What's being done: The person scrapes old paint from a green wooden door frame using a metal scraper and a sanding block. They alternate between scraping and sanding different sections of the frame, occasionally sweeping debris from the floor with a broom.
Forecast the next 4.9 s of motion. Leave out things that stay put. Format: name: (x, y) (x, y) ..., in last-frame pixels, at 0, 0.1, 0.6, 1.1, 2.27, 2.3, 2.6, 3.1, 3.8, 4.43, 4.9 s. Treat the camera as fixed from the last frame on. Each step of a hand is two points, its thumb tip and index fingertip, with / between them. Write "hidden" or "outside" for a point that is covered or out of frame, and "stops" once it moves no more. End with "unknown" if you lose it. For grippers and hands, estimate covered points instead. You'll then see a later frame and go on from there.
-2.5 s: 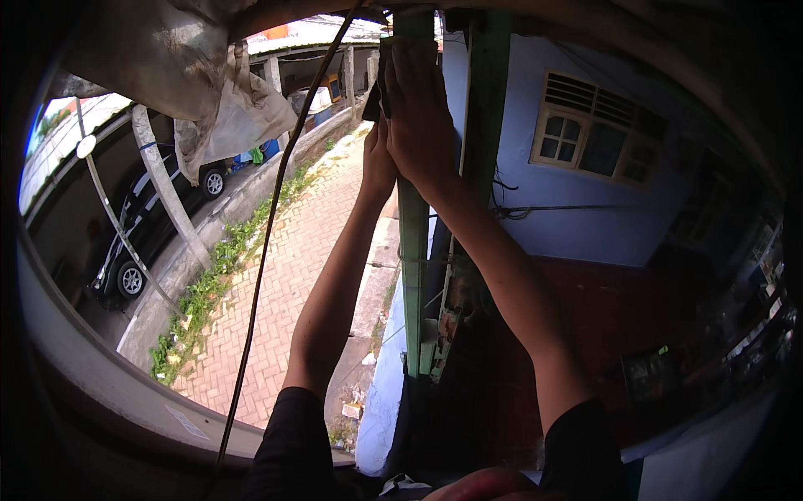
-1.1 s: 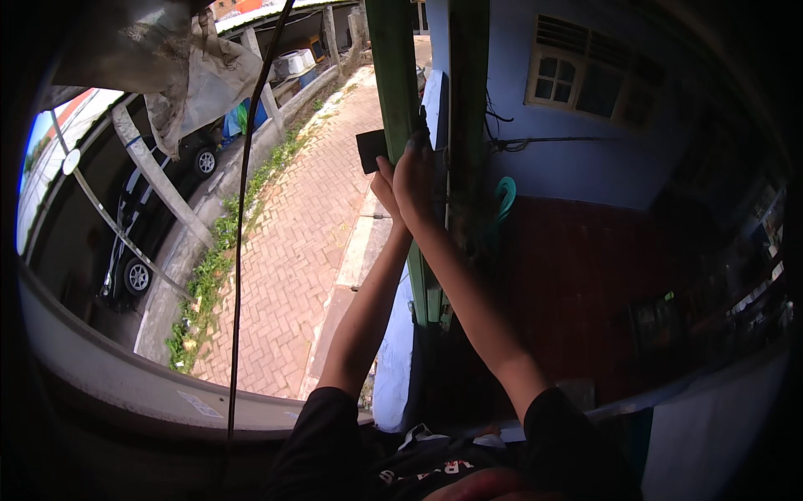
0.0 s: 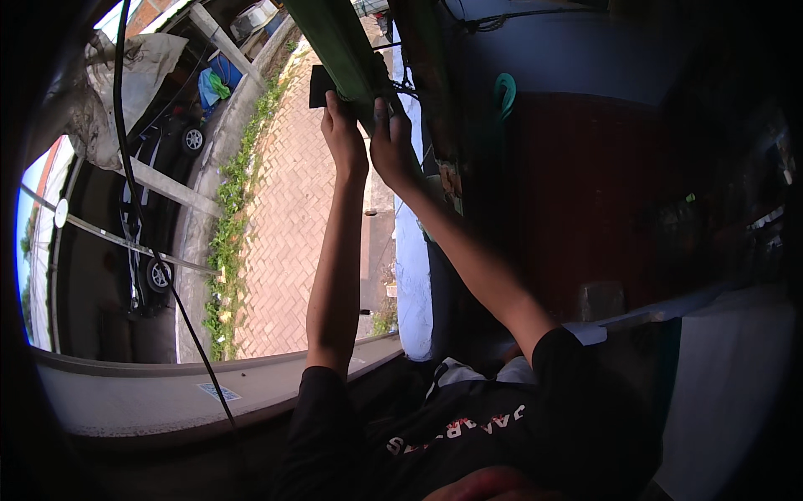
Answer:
dark sandpaper piece with tan backing: (322, 86) (316, 79) (377, 179) (380, 190) outside outside outside (294, 32) outside outside outside
grey sandpaper piece: (383, 85) (379, 83) (424, 178) (422, 195) (526, 302) (528, 303) (520, 288) outside outside hidden hidden
left hand: (330, 99)/(358, 97) (321, 85)/(350, 83) (385, 179)/(400, 181) (387, 191)/(404, 191) outside/(320, 15) outside outside (287, 39)/(314, 53) outside outside outside
right hand: (379, 104)/(371, 101) (371, 91)/(365, 83) (421, 195)/(421, 183) (422, 203)/(418, 199) (524, 302)/(533, 307) (526, 302)/(534, 307) (528, 283)/(532, 288) outside outside outside (414, 28)/(405, 15)

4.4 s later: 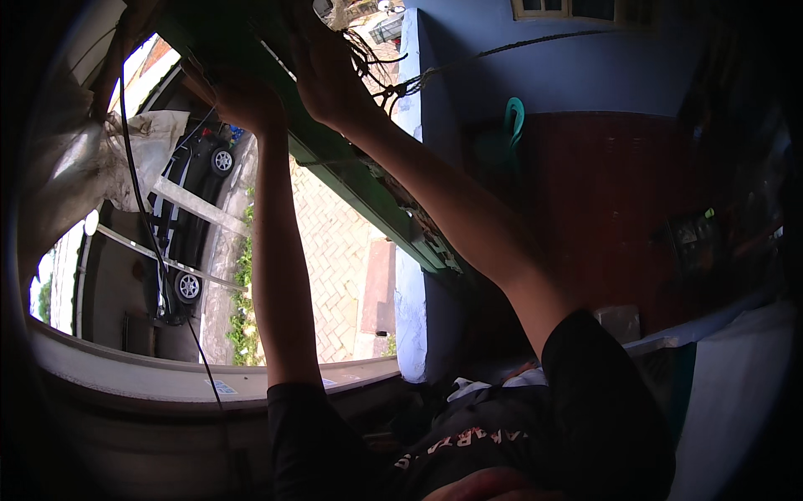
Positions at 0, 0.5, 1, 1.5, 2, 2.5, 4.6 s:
dark sandpaper piece with tan backing: (196, 73) (187, 75) (161, 78) hidden hidden hidden hidden
grey sandpaper piece: hidden hidden (415, 184) (458, 246) (460, 249) (457, 248) (403, 220)
left hand: (234, 68)/(226, 66) (231, 62)/(207, 65) (219, 68)/(189, 71) (199, 67)/(171, 69) (197, 66)/(171, 66) (186, 66)/(163, 66) unknown
right hand: (298, 36)/(293, 7) (346, 107)/(343, 92) (406, 208)/(413, 191) (448, 247)/(447, 241) (452, 249)/(450, 242) (451, 250)/(451, 241) (405, 237)/(408, 220)

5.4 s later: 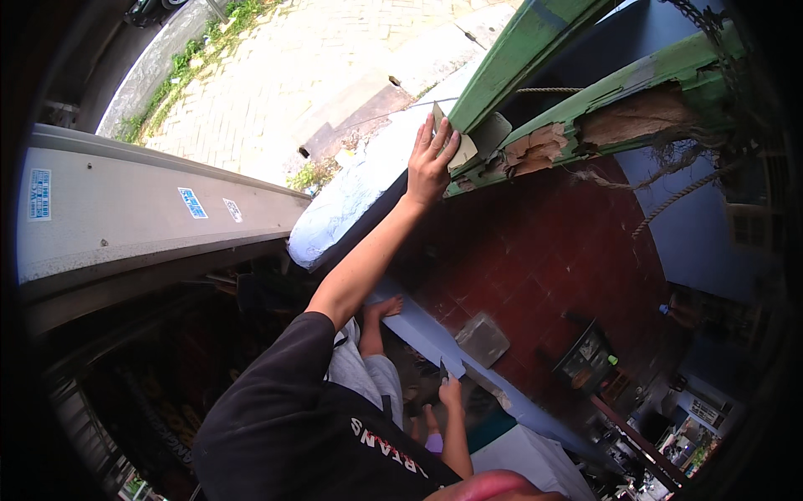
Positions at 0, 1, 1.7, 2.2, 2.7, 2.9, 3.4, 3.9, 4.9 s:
dark sandpaper piece with tan backing: (454, 140) (575, 5) outside (546, 0) (440, 110) (458, 98) outside outside hidden
grey sandpaper piece: (444, 371) (450, 375) (440, 387) (433, 383) (428, 397) (428, 395) (429, 387) (430, 371) (434, 338)
left hand: (447, 150)/(460, 128) (562, 8)/outside (561, 33)/outside (567, 18)/outside (457, 108)/(460, 105) (454, 101)/(442, 121) outside outside unknown
right hand: (443, 376)/(447, 367) (450, 382)/(452, 374) (440, 393)/(444, 386) (432, 386)/(438, 380) (418, 401)/(426, 395) (425, 391)/(434, 387) (443, 383)/(453, 377) (451, 383)/(461, 376) (429, 342)/(437, 334)

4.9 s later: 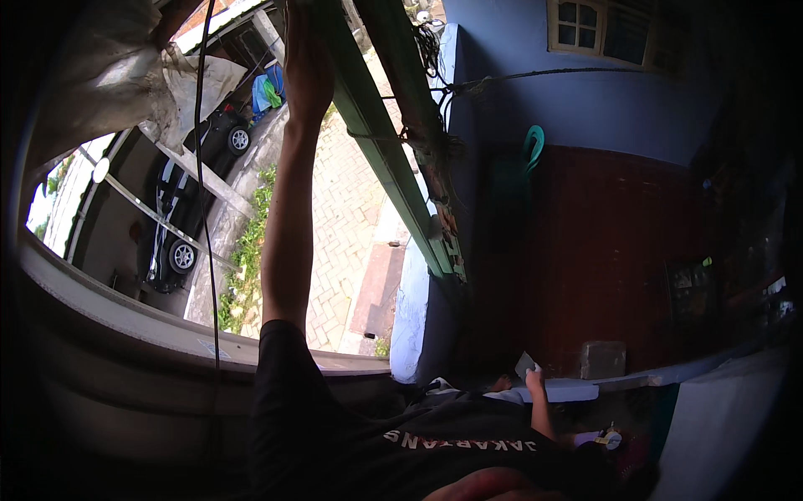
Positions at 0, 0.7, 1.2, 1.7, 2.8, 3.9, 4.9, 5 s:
dark sandpaper piece with tan backing: hidden hidden (296, 191) hidden (338, 190) hidden (437, 358) (437, 346)
grey sandpaper piece: (526, 366) (478, 344) (397, 186) (475, 202) (471, 263) (473, 293) (481, 288) (496, 276)
left hand: (321, 30)/(314, 3) (337, 119)/(353, 110) (313, 186)/(310, 181) (388, 184)/(389, 181) (349, 175)/(342, 172) (368, 199)/(362, 193) (438, 363)/(438, 362) (440, 354)/(438, 351)
right hand: (524, 370)/(527, 362) (476, 349)/(480, 342) (402, 197)/(401, 171) (472, 214)/(472, 205) (487, 271)/(481, 264) (479, 290)/(476, 289) (481, 293)/(481, 285) (496, 281)/(497, 272)

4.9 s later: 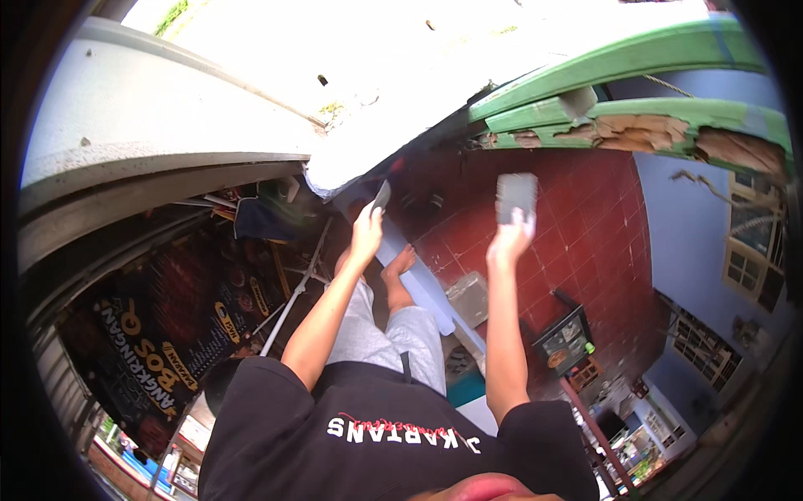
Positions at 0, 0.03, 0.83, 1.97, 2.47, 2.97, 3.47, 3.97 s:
dark sandpaper piece with tan backing: (381, 197) (395, 186) (482, 95) (518, 87) (502, 88) (479, 102) (524, 84) (491, 97)
grey sandpaper piece: (516, 198) (539, 205) (644, 176) hidden (646, 201) (644, 195) (640, 197) hidden
left hand: (377, 207)/(377, 201) (390, 199)/(390, 191) (487, 119)/(489, 100) (499, 104)/(520, 82) (489, 116)/(504, 91) (474, 124)/(478, 105) (498, 103)/(518, 82) (475, 106)/(500, 94)
right hand: (512, 203)/(518, 192) (536, 211)/(544, 201) (638, 163)/(643, 159) (639, 190)/(638, 185) (641, 189)/(640, 185) (638, 186)/(635, 181) (636, 182)/(638, 181) (635, 193)/(636, 188)

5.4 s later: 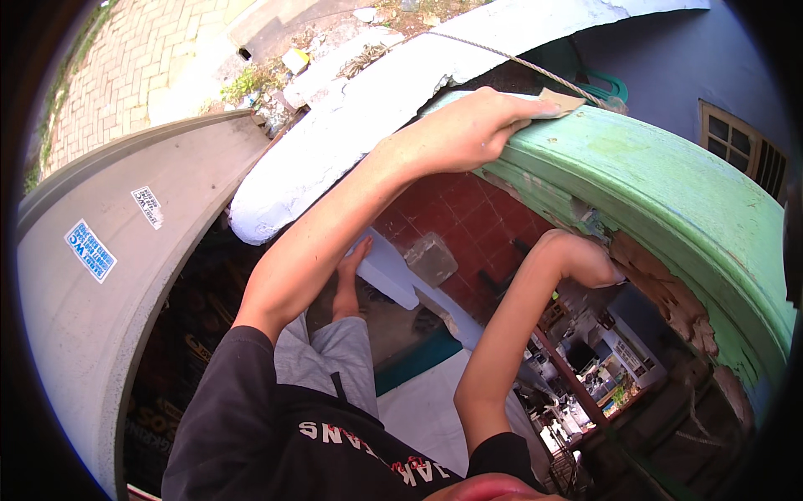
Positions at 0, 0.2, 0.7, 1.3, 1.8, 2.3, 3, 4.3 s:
dark sandpaper piece with tan backing: (560, 103) (647, 132) (588, 99) (505, 109) (730, 220) (716, 202) (454, 112) (437, 107)
grey sandpaper piece: (620, 281) (621, 283) (619, 280) (616, 277) (624, 268) (625, 245) (640, 240) (643, 242)
left hand: (512, 127)/(560, 111) (577, 159)/(644, 145) (557, 115)/(592, 104) (478, 136)/(521, 109) (638, 254)/(700, 210) (635, 237)/(700, 201) (457, 156)/(462, 124) (444, 144)/(437, 119)
right hand: (627, 269)/(623, 253) (630, 269)/(624, 248) (622, 270)/(622, 252) (624, 271)/(622, 252) (622, 254)/(620, 230) (610, 264)/(614, 228) (631, 244)/(633, 211) (632, 242)/(630, 214)

